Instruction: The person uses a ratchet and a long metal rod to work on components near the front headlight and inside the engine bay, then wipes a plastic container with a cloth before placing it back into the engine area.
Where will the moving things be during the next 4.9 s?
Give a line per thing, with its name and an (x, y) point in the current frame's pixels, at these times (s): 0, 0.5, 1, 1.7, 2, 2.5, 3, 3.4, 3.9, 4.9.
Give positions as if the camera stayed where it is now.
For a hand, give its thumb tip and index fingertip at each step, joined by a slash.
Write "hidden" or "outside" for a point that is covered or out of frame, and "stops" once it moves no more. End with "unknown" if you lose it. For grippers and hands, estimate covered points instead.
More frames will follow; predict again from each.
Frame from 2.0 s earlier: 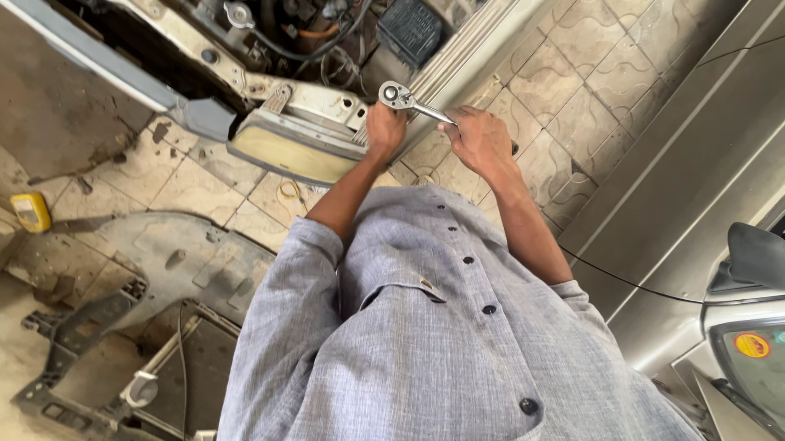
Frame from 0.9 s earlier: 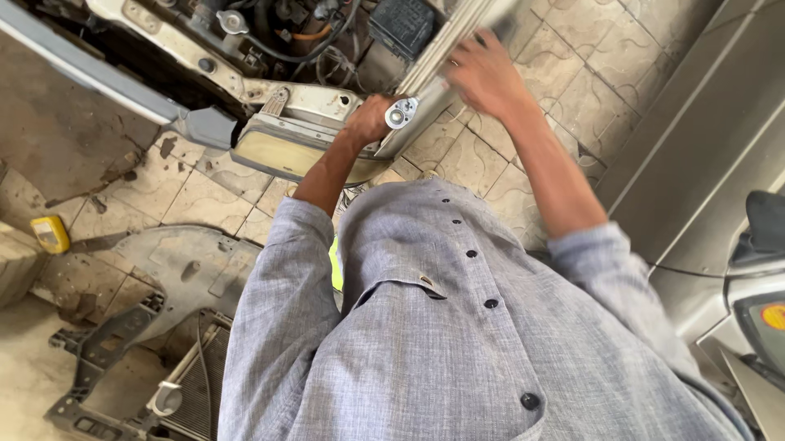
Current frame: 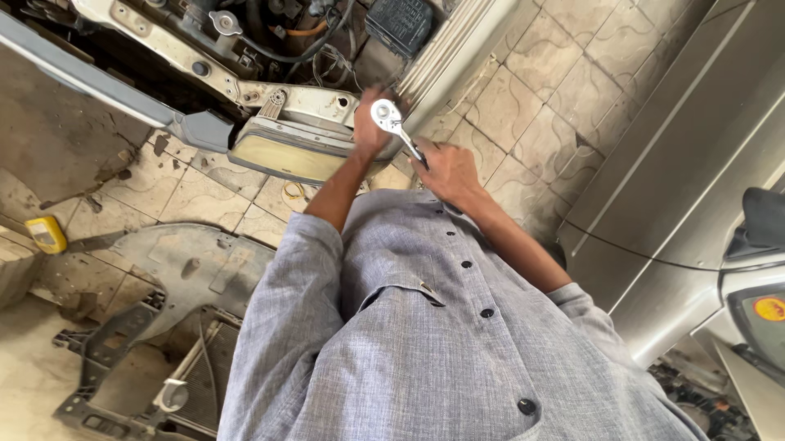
chrome ratchet wrench with black grip: (418, 157) (413, 70) (422, 158) (441, 62) (451, 136) (464, 128) (469, 126) (402, 175) (474, 101) (425, 177)
left hand: (405, 104)/(394, 102) (421, 118)/(415, 122) (412, 105)/(402, 117) (419, 120)/(413, 115) (421, 111)/(417, 111) (422, 112)/(419, 110) (421, 117)/(414, 96) (430, 110)/(416, 113) (426, 127)/(422, 122) (427, 113)/(411, 116)
right hand: (413, 160)/(417, 144) (422, 68)/(413, 65) (423, 169)/(425, 153) (445, 80)/(435, 71) (449, 154)/(452, 125) (489, 145)/(490, 123) (481, 142)/(499, 119) (383, 202)/(405, 187) (491, 94)/(487, 84) (422, 190)/(430, 175)

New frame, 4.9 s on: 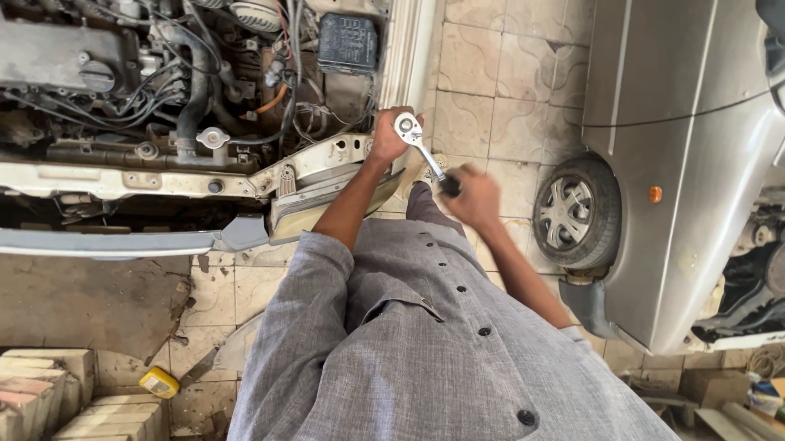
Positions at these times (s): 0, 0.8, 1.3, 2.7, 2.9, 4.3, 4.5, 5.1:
chrome ratchet wrench with black grip: (443, 178) (444, 166) (453, 93) (451, 132) (420, 181) (435, 77) (443, 103) (451, 118)
left hand: (424, 117)/(410, 126) (419, 121)/(412, 124) (418, 123)/(415, 117) (412, 127)/(407, 124) (409, 125)/(406, 124) (403, 114)/(395, 110) (401, 108)/(391, 105) (410, 119)/(403, 123)
right hand: (443, 192)/(446, 175) (434, 182)/(444, 165) (467, 101)/(451, 85) (456, 148)/(455, 128) (427, 194)/(430, 170) (454, 87)/(443, 70) (454, 115)/(452, 97) (462, 137)/(456, 110)

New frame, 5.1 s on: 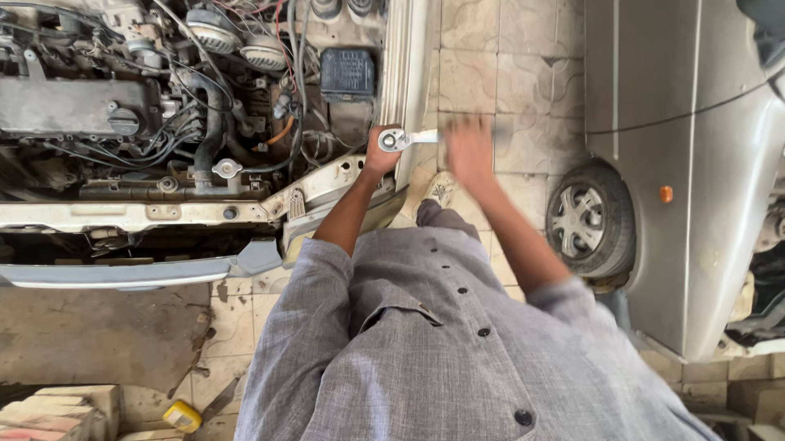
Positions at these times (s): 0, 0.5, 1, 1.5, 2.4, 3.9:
chrome ratchet wrench with black grip: (444, 136) (441, 165) (399, 211) (348, 255) stops
left hand: (406, 140)/(400, 145) (412, 134)/(410, 133) (379, 148)/(363, 165) (298, 209)/(292, 234) (300, 209)/(297, 233) (305, 206)/(300, 231)
right hand: (455, 153)/(446, 128) (447, 185)/(447, 158) (403, 220)/(406, 221) (403, 144)/(403, 144) (411, 144)/(412, 140) (411, 148)/(407, 142)

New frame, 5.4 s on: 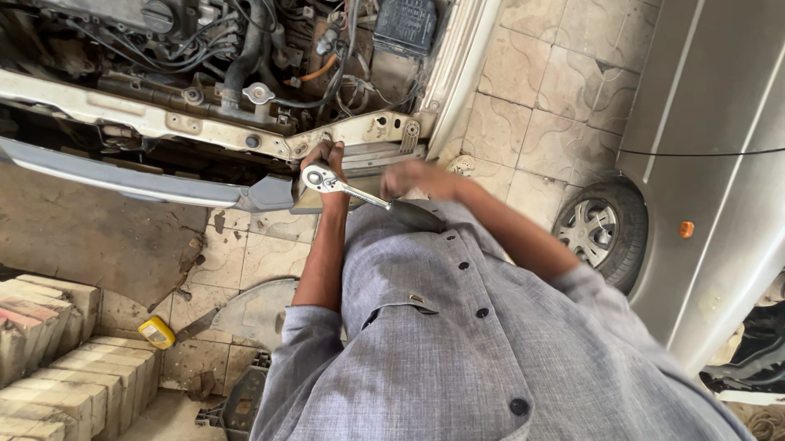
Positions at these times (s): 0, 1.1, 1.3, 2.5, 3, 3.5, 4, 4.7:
chrome ratchet wrench with black grip: (374, 200) (461, 167) (462, 165) (443, 73) (454, 167) (480, 130) (469, 86) (455, 173)
left hand: (339, 145)/(325, 166) (440, 113)/(425, 104) (438, 116)/(424, 105) (428, 124)/(426, 126) (433, 115)/(425, 123) (437, 115)/(434, 110) (433, 127)/(434, 118) (439, 113)/(425, 115)
right hand: (387, 182)/(384, 194) (472, 191)/(474, 178) (472, 187)/(472, 171) (463, 60)/(451, 57) (465, 186)/(466, 163) (501, 142)/(489, 117) (493, 87)/(482, 68) (465, 188)/(466, 179)

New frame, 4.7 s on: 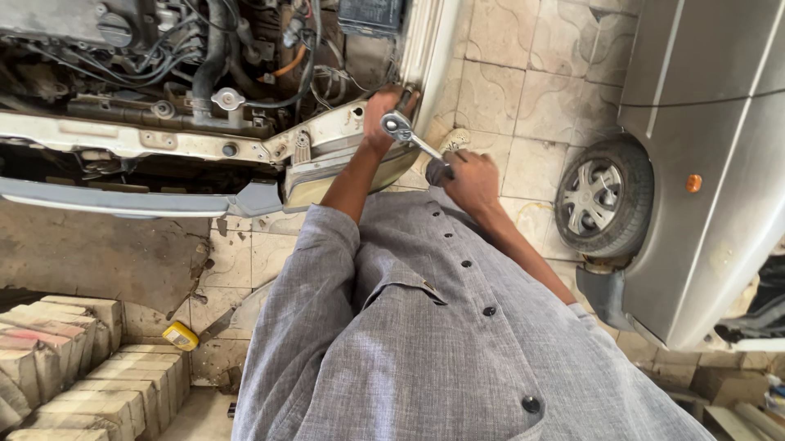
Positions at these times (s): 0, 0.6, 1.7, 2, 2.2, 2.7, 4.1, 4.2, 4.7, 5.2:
chrome ratchet wrench with black grip: (437, 157) (439, 70) (414, 72) (471, 123) (437, 167) (467, 80) (423, 44) (441, 45) (423, 159) (427, 35)
left hand: (417, 96)/(403, 99) (410, 113)/(405, 111) (411, 106)/(411, 98) (417, 111)/(424, 97) (414, 112)/(422, 88) (427, 110)/(423, 106) (434, 98)/(430, 93) (432, 97)/(425, 94) (431, 88)/(413, 104) (415, 87)/(409, 95)
right hand: (446, 172)/(447, 162) (449, 68)/(447, 60) (421, 89)/(418, 86) (457, 128)/(450, 112) (426, 154)/(435, 143) (447, 105)/(430, 94) (427, 77)/(419, 70) (434, 82)/(429, 74) (421, 160)/(423, 137) (430, 58)/(422, 48)

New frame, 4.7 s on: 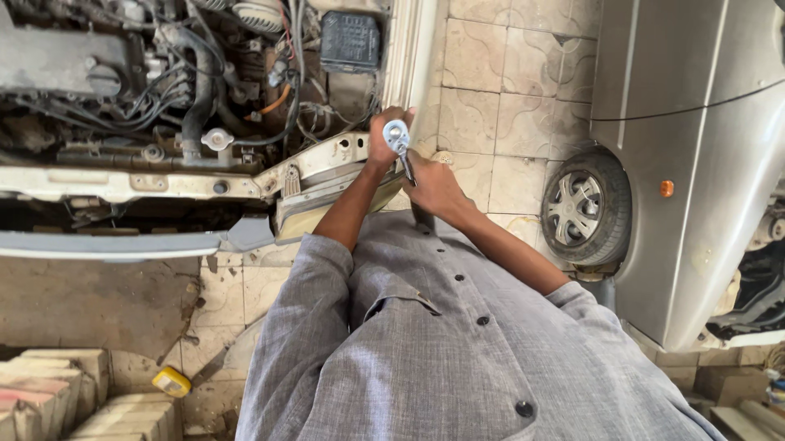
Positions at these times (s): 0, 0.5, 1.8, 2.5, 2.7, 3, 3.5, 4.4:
chrome ratchet wrench with black grip: (411, 178) (405, 62) (393, 87) (417, 171) (433, 155) (398, 76) (434, 134) (425, 154)
left hand: (413, 111)/(398, 126) (398, 111)/(393, 120) (400, 138)/(397, 133) (396, 136)/(390, 136) (398, 136)/(395, 131) (399, 131)/(393, 122) (396, 130)/(392, 128) (390, 124)/(388, 128)
right hand: (409, 178)/(410, 157) (409, 83)/(400, 74) (406, 125)/(395, 102) (401, 175)/(402, 150) (419, 164)/(410, 139) (405, 107)/(395, 91) (421, 152)/(411, 131) (423, 168)/(411, 140)

